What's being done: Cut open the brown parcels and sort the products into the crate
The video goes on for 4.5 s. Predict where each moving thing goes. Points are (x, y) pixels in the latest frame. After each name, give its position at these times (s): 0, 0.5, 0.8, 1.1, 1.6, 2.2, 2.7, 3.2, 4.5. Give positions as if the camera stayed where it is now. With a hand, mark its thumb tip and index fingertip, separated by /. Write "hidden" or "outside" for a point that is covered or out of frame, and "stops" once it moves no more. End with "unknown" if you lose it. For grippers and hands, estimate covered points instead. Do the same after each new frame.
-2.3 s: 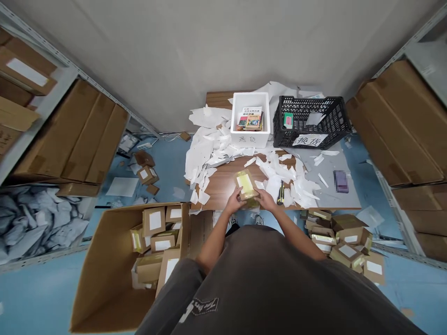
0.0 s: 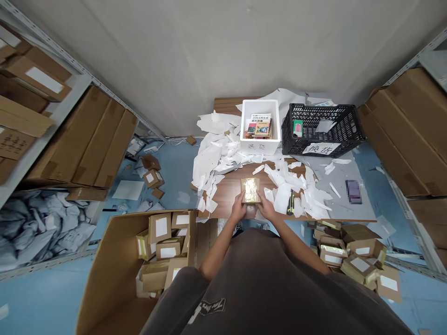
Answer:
yellow and black utility knife: (291, 201) (291, 201) (291, 200) (291, 199) (273, 190) (250, 179) hidden hidden (273, 196)
left hand: (245, 205)/(244, 190) (251, 199)/(243, 181) (247, 205)/(242, 180) (246, 205)/(240, 178) (249, 206)/(242, 179) (249, 207)/(245, 180) (250, 205)/(244, 179) (250, 206)/(244, 179) (259, 209)/(249, 188)
right hand: (258, 204)/(257, 190) (261, 194)/(261, 183) (282, 206)/(285, 194) (291, 205)/(293, 199) unknown

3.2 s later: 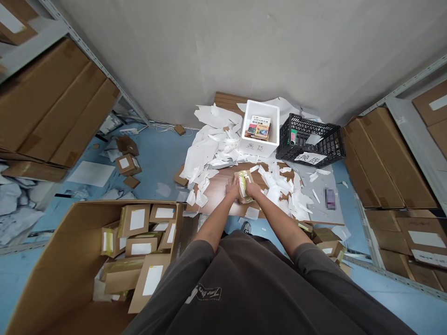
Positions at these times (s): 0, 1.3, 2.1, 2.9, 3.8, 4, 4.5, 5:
small brown parcel with yellow tape: (244, 186) (247, 191) (241, 195) stops
yellow and black utility knife: hidden (267, 196) (265, 205) hidden (261, 204) (261, 204) (261, 203) (267, 198)
left hand: (244, 204)/(240, 177) (252, 207)/(244, 186) (249, 209)/(250, 194) (247, 208)/(250, 194) (247, 195)/(247, 186) stops

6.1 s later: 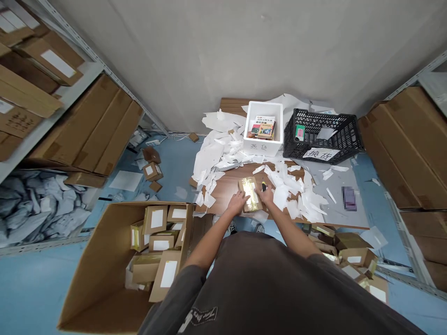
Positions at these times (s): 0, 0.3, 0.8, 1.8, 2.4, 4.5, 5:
small brown parcel with yellow tape: (250, 195) (248, 195) (243, 197) (242, 199) (244, 197) (249, 197) (249, 195)
yellow and black utility knife: (263, 188) (265, 200) (261, 188) (263, 205) (269, 210) (264, 208) (270, 202)
left hand: (242, 203)/(249, 198) (247, 202)/(251, 201) (250, 207)/(251, 195) (249, 212)/(249, 194) (248, 202)/(249, 189) (250, 200)/(245, 193) (247, 202)/(244, 198)
right hand: (255, 189)/(264, 186) (256, 202)/(265, 200) (255, 193)/(263, 187) (262, 208)/(266, 208) (266, 210)/(269, 217) (258, 204)/(256, 200) (265, 198)/(264, 192)

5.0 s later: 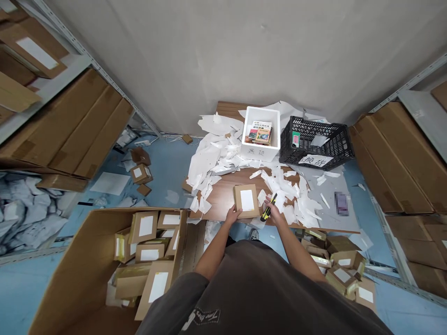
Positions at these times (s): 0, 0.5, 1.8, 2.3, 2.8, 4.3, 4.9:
yellow and black utility knife: (268, 208) (257, 212) (241, 187) (241, 190) hidden (258, 208) (260, 210)
right hand: (264, 205)/(262, 198) (253, 210)/(248, 201) (234, 197)/(237, 189) (232, 196)/(235, 191) (242, 213)/(244, 208) (259, 209)/(263, 215) (257, 211)/(263, 217)

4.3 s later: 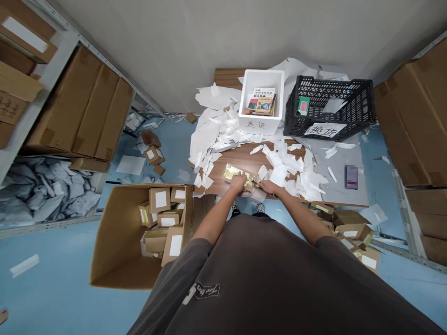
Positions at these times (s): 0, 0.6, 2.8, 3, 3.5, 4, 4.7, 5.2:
yellow and black utility knife: (256, 183) (257, 185) (258, 167) (262, 168) (263, 179) (261, 181) (261, 183) (260, 186)
left hand: (243, 191)/(246, 178) (243, 193)/(248, 180) (240, 188)/(236, 178) (238, 189)/(243, 179) (244, 189)/(249, 183) (248, 190)/(250, 179) (249, 191)/(249, 175) (248, 191)/(249, 175)
right hand: (256, 184)/(260, 190) (254, 186)/(261, 192) (251, 167)/(258, 167) (254, 169)/(261, 169) (255, 180)/(263, 177) (260, 180)/(263, 185) (261, 185)/(263, 185) (258, 187)/(262, 191)

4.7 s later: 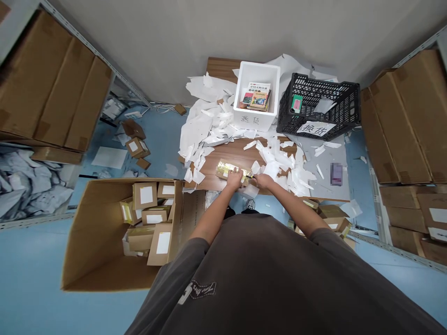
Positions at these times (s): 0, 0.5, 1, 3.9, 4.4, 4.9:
small brown parcel with yellow tape: (233, 174) (232, 173) (233, 174) (228, 170) (217, 167) (221, 169)
yellow and black utility knife: (254, 179) (253, 181) (255, 184) (280, 185) stops
left hand: (241, 186)/(243, 170) (241, 187)/(242, 170) (240, 179)/(238, 163) (226, 179)/(219, 171) (206, 175)/(201, 167) (214, 169)/(216, 165)
right hand: (254, 180)/(256, 180) (251, 182)/(255, 186) (255, 184)/(256, 190) (228, 175)/(232, 165) unknown

